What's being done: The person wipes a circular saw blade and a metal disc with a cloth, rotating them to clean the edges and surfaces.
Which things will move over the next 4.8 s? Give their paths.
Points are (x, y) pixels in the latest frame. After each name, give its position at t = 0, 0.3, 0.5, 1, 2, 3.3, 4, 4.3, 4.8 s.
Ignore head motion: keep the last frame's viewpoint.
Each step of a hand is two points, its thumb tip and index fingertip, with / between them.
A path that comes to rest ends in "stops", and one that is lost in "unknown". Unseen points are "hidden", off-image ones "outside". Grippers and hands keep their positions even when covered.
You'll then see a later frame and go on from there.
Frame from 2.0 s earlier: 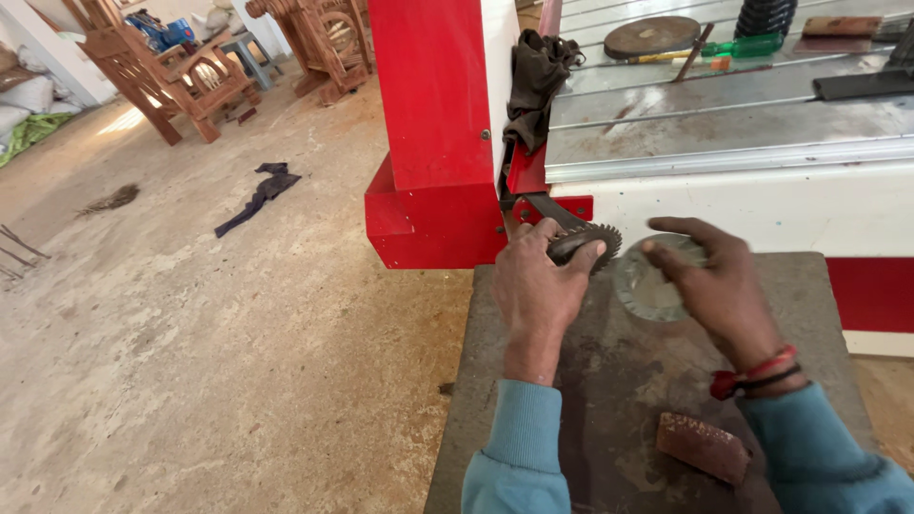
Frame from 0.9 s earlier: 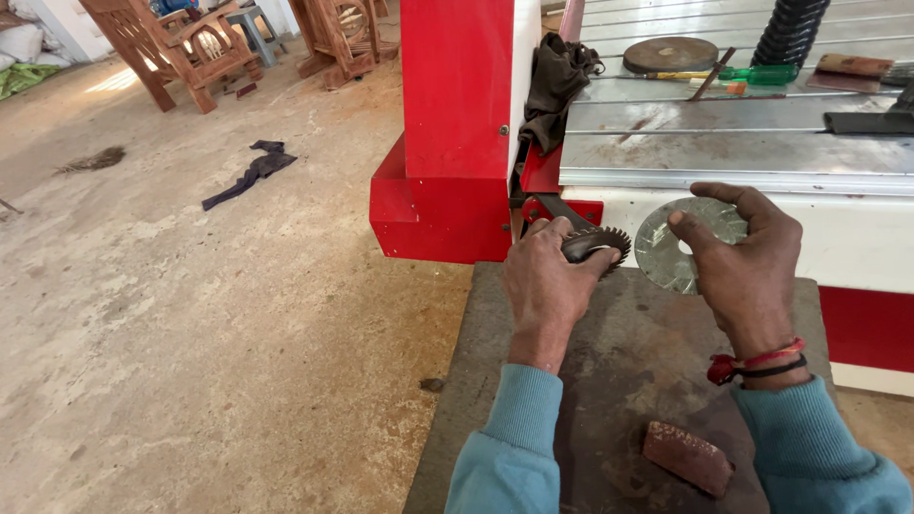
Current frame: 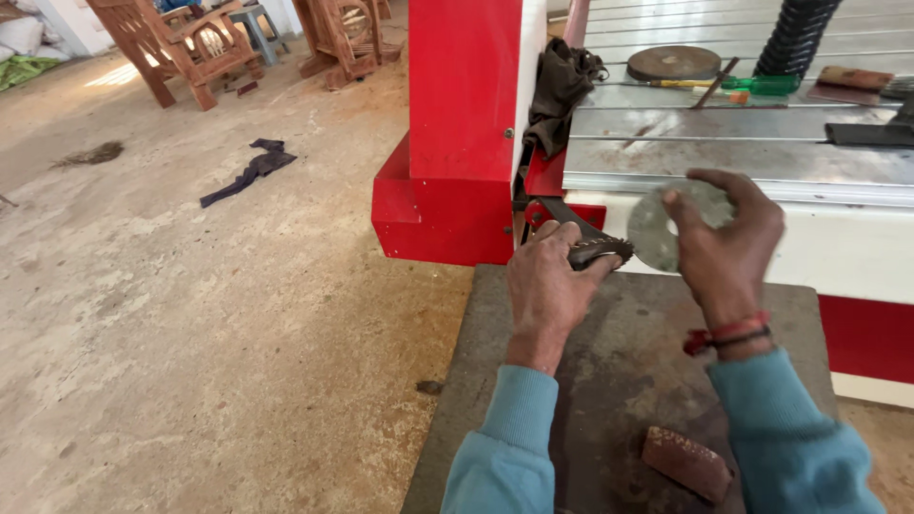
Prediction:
shiny round metal disc: (680, 226) (678, 225) (685, 239) (668, 216) (678, 233) (696, 237) (685, 248) (678, 233) (668, 228)
right hand: (670, 193)/(689, 180) (668, 192)/(687, 176) (678, 209)/(700, 188) (667, 185)/(688, 169) (679, 197)/(697, 189) (677, 214)/(705, 189) (665, 222)/(695, 200) (661, 208)/(688, 188) (657, 201)/(680, 192)

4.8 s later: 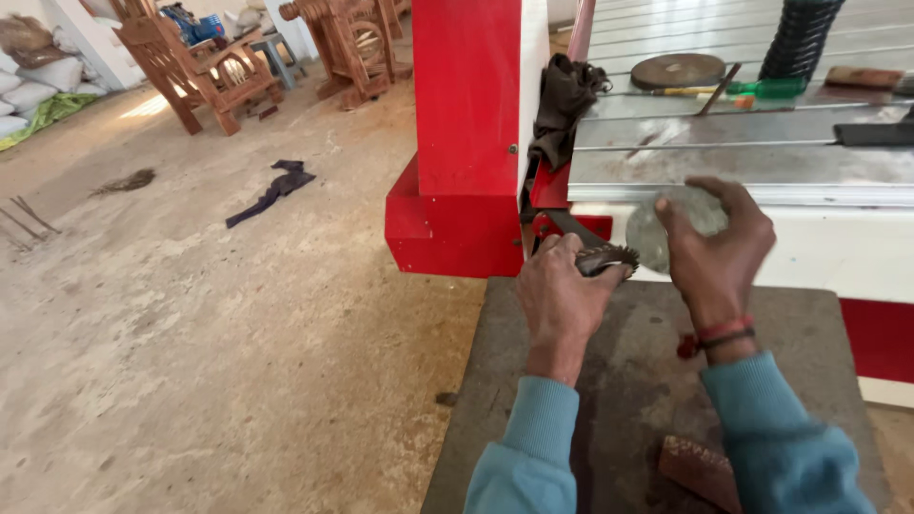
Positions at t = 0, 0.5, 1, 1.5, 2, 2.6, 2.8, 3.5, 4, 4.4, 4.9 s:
shiny round metal disc: (677, 230) (692, 244) (673, 219) (693, 245) (672, 220) (677, 224) (693, 242) (692, 243) (683, 224) (670, 217) (717, 252)
right hand: (665, 203)/(688, 194) (679, 220)/(705, 207) (664, 196)/(689, 177) (684, 223)/(709, 208) (661, 193)/(687, 178) (671, 200)/(695, 187) (685, 218)/(712, 203) (685, 222)/(709, 204) (673, 202)/(700, 180) (661, 192)/(687, 183) (697, 229)/(732, 204)

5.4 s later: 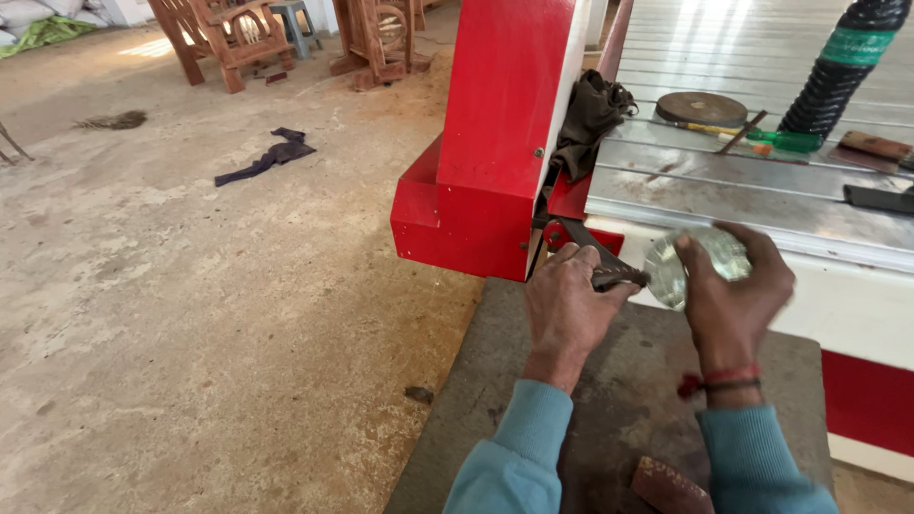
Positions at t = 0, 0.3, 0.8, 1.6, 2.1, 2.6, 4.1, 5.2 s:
shiny round metal disc: (697, 267) (693, 265) (697, 277) (698, 265) (696, 262) (691, 275) (697, 263) (709, 282)
right hand: (684, 245)/(716, 232) (683, 243)/(714, 234) (685, 244)/(715, 236) (685, 242)/(717, 231) (688, 233)/(717, 224) (683, 250)/(711, 242) (695, 232)/(725, 225) (703, 245)/(732, 236)

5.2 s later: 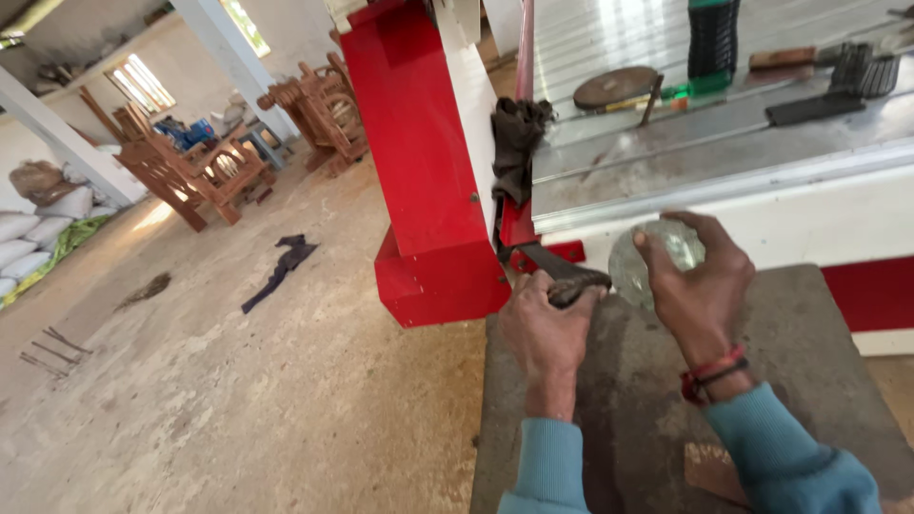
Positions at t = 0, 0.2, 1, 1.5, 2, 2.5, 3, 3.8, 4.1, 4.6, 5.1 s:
shiny round metal disc: (657, 263) (631, 238) (650, 255) (641, 245) (636, 244) (648, 253) (624, 236) (651, 254) (630, 239) (651, 258) (632, 235)
right hand: (637, 231)/(660, 213) (620, 213)/(643, 195) (631, 222)/(655, 204) (627, 221)/(651, 204) (621, 218)/(645, 200) (632, 230)/(656, 216) (615, 210)/(637, 194) (632, 221)/(653, 204) (620, 213)/(640, 194) (632, 225)/(654, 204) (624, 212)/(647, 197)

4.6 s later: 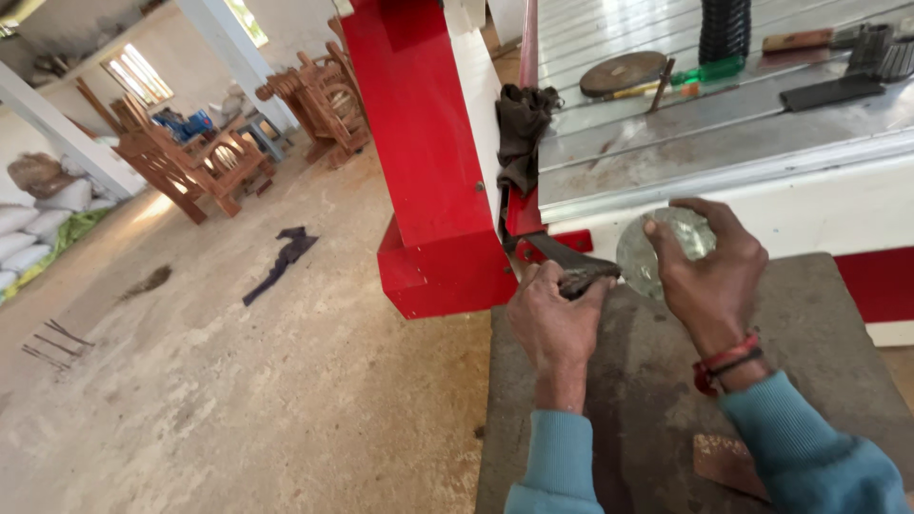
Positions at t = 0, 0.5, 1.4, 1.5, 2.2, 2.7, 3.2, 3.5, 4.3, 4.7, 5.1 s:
shiny round metal disc: (667, 251) (648, 228) (686, 294) (684, 293) (700, 273) (673, 263) (652, 234) (652, 233) (645, 234) (659, 239) (667, 250)
right hand: (648, 217)/(672, 196) (640, 204)/(664, 189) (671, 266)/(678, 249) (668, 268)/(675, 251) (679, 252)/(697, 224) (650, 240)/(676, 216) (634, 215)/(656, 195) (633, 214)/(656, 195) (632, 209)/(652, 190) (636, 212)/(655, 192) (646, 216)/(665, 194)

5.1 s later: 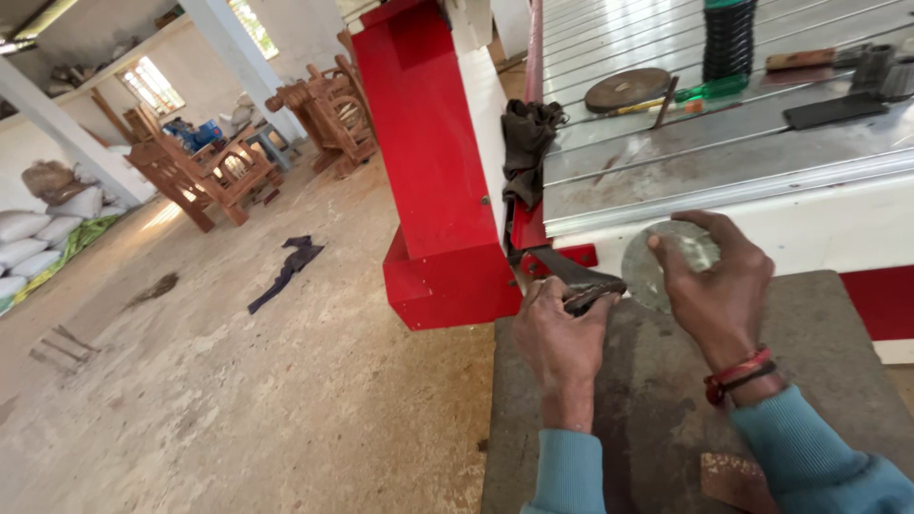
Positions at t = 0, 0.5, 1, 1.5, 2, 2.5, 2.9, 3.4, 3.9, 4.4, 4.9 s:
shiny round metal disc: (671, 266) (655, 252) (666, 258) (663, 258) (654, 253) (672, 269) (660, 255) (643, 243) (675, 324) (651, 333) (705, 291)
right hand: (650, 232)/(669, 210) (643, 224)/(664, 207) (647, 230)/(668, 210) (649, 233)/(669, 217) (644, 227)/(663, 207) (654, 238)/(677, 219) (645, 230)/(663, 212) (636, 213)/(656, 197) (645, 303)/(640, 275) (626, 302)/(618, 292) (675, 274)/(688, 239)

